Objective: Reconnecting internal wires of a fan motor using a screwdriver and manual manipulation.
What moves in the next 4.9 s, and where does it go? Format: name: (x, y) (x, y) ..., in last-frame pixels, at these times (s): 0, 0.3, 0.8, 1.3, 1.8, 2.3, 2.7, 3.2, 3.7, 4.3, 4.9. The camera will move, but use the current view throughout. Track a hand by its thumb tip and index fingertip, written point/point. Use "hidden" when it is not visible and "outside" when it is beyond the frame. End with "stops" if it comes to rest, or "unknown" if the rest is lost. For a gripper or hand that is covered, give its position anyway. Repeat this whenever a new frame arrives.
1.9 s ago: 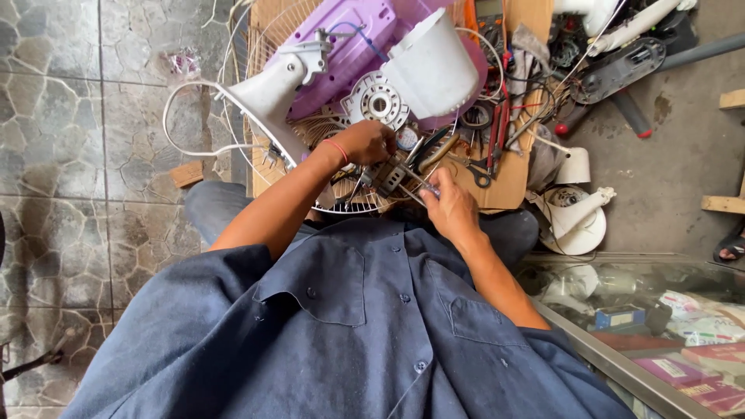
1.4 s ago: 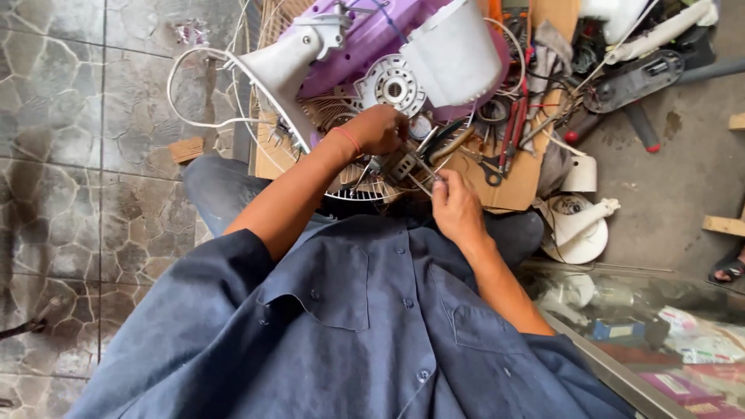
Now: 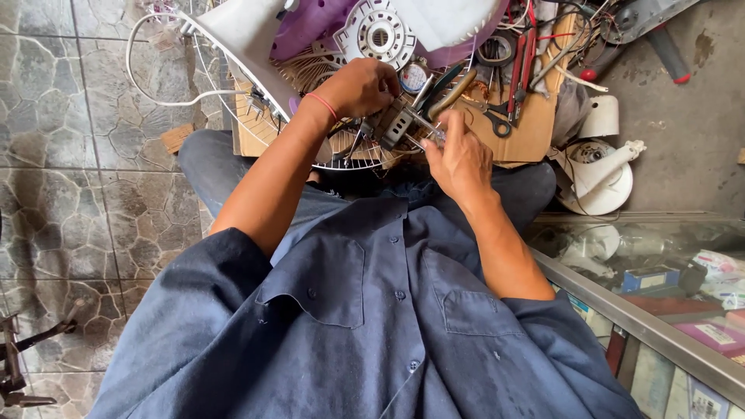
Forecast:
metal fan motor with shaft: (392, 125) (395, 124) (395, 122) (394, 124) (384, 128) (384, 128) (384, 128) (384, 128) (384, 128) (379, 115) (383, 96)
small screwdriver with clear purple handle: (432, 130) (437, 127) (432, 112) (429, 100) (418, 88) (408, 96) (417, 88) (424, 80) (405, 50) (351, 36) (493, 95)
left hand: (384, 100)/(395, 97) (387, 95)/(393, 94) (393, 93)/(390, 88) (395, 93)/(390, 89) (393, 110)/(392, 98) (392, 111)/(395, 101) (387, 112)/(396, 103) (390, 111)/(387, 94) (362, 84)/(345, 55) (379, 122)/(371, 103) (365, 88)/(374, 77)
right hand: (429, 142)/(445, 120) (438, 137)/(448, 126) (423, 120)/(424, 115) (423, 109)/(427, 109) (408, 110)/(403, 98) (405, 114)/(399, 107) (402, 110)/(399, 99) (401, 96)/(402, 87) (379, 74)/(384, 64) (367, 72)/(365, 64) (456, 124)/(455, 117)

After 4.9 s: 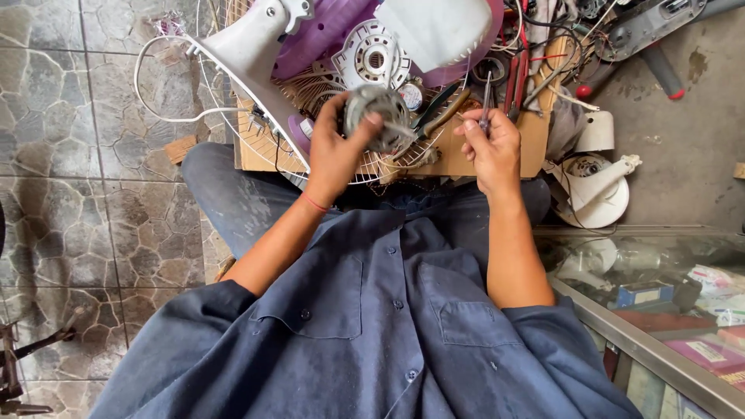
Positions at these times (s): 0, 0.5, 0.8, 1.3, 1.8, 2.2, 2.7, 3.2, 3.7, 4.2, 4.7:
metal fan motor with shaft: (375, 116) (342, 86) (345, 101) (378, 135) (382, 147) (388, 143) (386, 133) (381, 146) (393, 139) (389, 148) (388, 151)
small screwdriver with clear purple handle: (485, 112) (461, 111) (461, 112) (470, 113) (423, 137) (429, 130) (433, 125) (438, 120) (438, 127) (429, 145) (421, 150)
left hand: (360, 107)/(369, 96) (304, 77)/(338, 71) (313, 88)/(347, 81) (384, 131)/(367, 110) (409, 117)/(368, 135) (406, 119)/(373, 89) (397, 158)/(384, 97) (396, 156)/(374, 112) (406, 153)/(391, 109) (397, 164)/(384, 110) (395, 171)/(378, 121)
right hand: (450, 139)/(449, 133) (446, 126)/(443, 120) (446, 127)/(445, 122) (453, 118)/(450, 111) (430, 121)/(410, 120) (429, 127)/(419, 120) (415, 138)/(415, 118) (433, 120)/(425, 101) (443, 131)/(433, 113) (438, 152)/(432, 144) (435, 157)/(425, 151)

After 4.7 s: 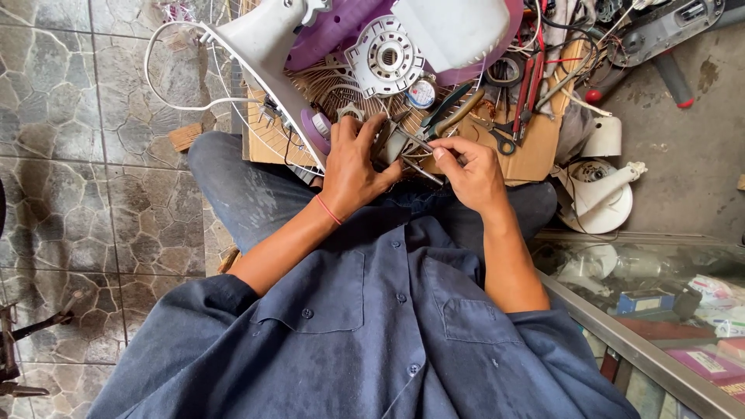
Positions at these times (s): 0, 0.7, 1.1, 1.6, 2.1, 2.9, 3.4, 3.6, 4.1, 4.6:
small screwdriver with clear purple handle: (426, 145) (428, 143) (428, 142) (431, 142) (431, 141) (430, 141) (432, 137) (430, 139) (421, 123) (423, 110)
left hand: (399, 166)/(384, 115) (381, 121)/(391, 117) (385, 123)/(389, 121) (384, 124)/(389, 123) (385, 126)/(389, 127) (383, 123)/(387, 126) (381, 121)/(384, 124) (379, 119)/(383, 123) (378, 116)/(385, 122) (376, 113)/(384, 118)
right hand: (440, 153)/(430, 147) (436, 152)/(436, 146) (439, 154)/(434, 146) (434, 156)/(439, 142) (435, 151)/(439, 137) (436, 152)/(441, 142) (435, 150)/(442, 133) (437, 150)/(443, 140) (409, 135)/(409, 130) (414, 129)/(413, 126)

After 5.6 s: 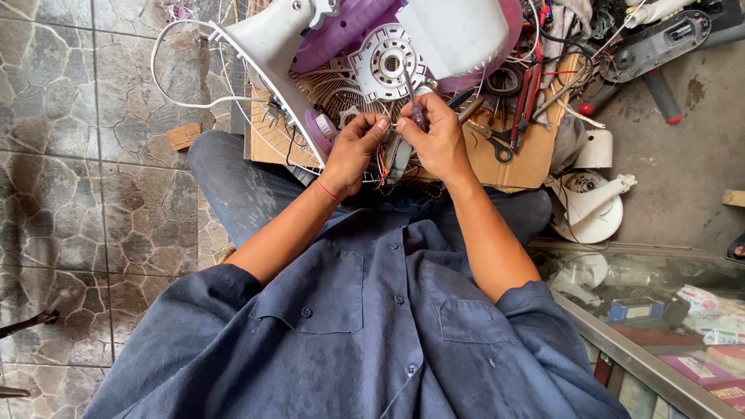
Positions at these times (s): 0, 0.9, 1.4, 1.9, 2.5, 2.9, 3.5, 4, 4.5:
metal fan motor with shaft: (396, 157) (393, 157) (393, 145) (385, 129) (414, 136) (410, 146) stops
small screwdriver with clear purple handle: (414, 102) (418, 95) (379, 75) hidden hidden hidden hidden hidden hidden
left hand: (386, 120)/(388, 121) (406, 148)/(391, 123) (405, 170)/(386, 119) (404, 154)/(380, 105) (346, 100)/(408, 100) (400, 156)/(411, 112) (401, 152)/(408, 117) (392, 152)/(405, 112) (387, 151)/(404, 110)
right hand: (403, 123)/(405, 115) (400, 111)/(404, 105) (378, 90)/(381, 88) (450, 123)/(432, 100) (403, 173)/(428, 100) (400, 173)/(429, 120) (406, 162)/(429, 125) (406, 162)/(435, 123) (412, 162)/(440, 119)

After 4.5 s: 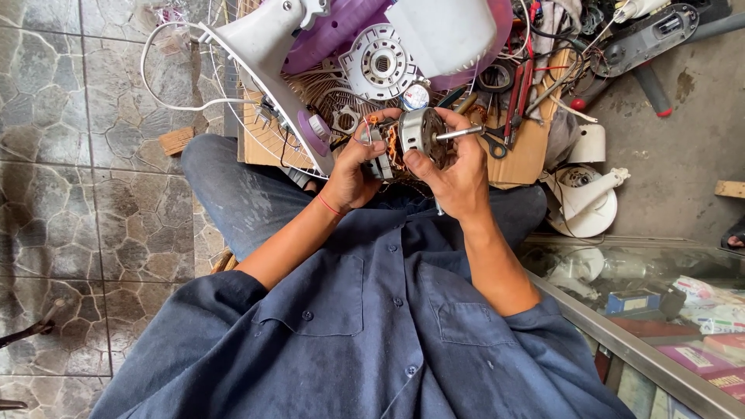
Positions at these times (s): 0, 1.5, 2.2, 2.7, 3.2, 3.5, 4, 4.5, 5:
left hand: (381, 148)/(397, 106) (394, 142)/(387, 112) (386, 144)/(389, 114) (396, 146)/(396, 112) (396, 141)/(392, 110) (395, 138)/(388, 106) (397, 138)/(380, 105) (391, 143)/(395, 107) (392, 143)/(396, 109)
right hand: (406, 159)/(433, 115) (470, 131)/(472, 154) (413, 204)/(433, 105) (407, 191)/(430, 114) (422, 180)/(448, 112) (425, 175)/(452, 108) (421, 179)/(447, 108) (419, 180)/(443, 108) (423, 173)/(445, 108)

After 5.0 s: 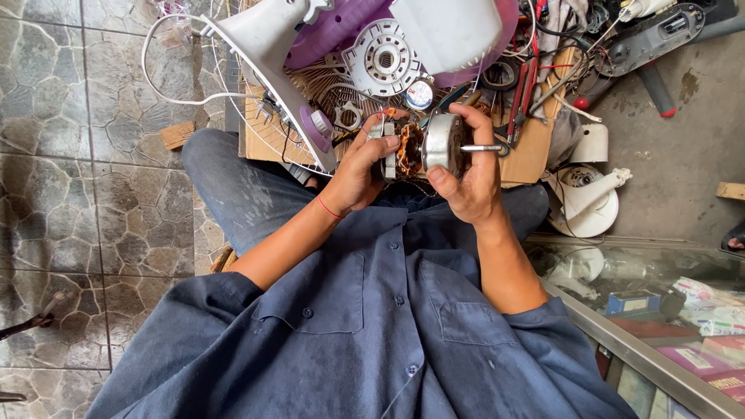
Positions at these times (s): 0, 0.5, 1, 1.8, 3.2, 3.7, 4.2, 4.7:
metal fan motor with shaft: (414, 147) (414, 147) (416, 150) (418, 149) (425, 160) (426, 161) (424, 158) (422, 156)
left hand: (396, 141)/(400, 106) (400, 136)/(388, 105) (392, 141)/(406, 109) (391, 131)/(403, 125) (386, 101)/(408, 120) (388, 108)/(409, 114) (385, 112)/(406, 120) (382, 105)/(402, 104)
right hand: (427, 172)/(450, 106) (424, 174)/(448, 106) (410, 201)/(448, 107) (406, 198)/(442, 106) (411, 187)/(455, 121) (410, 186)/(454, 124) (408, 183)/(452, 122) (405, 180)/(450, 117)

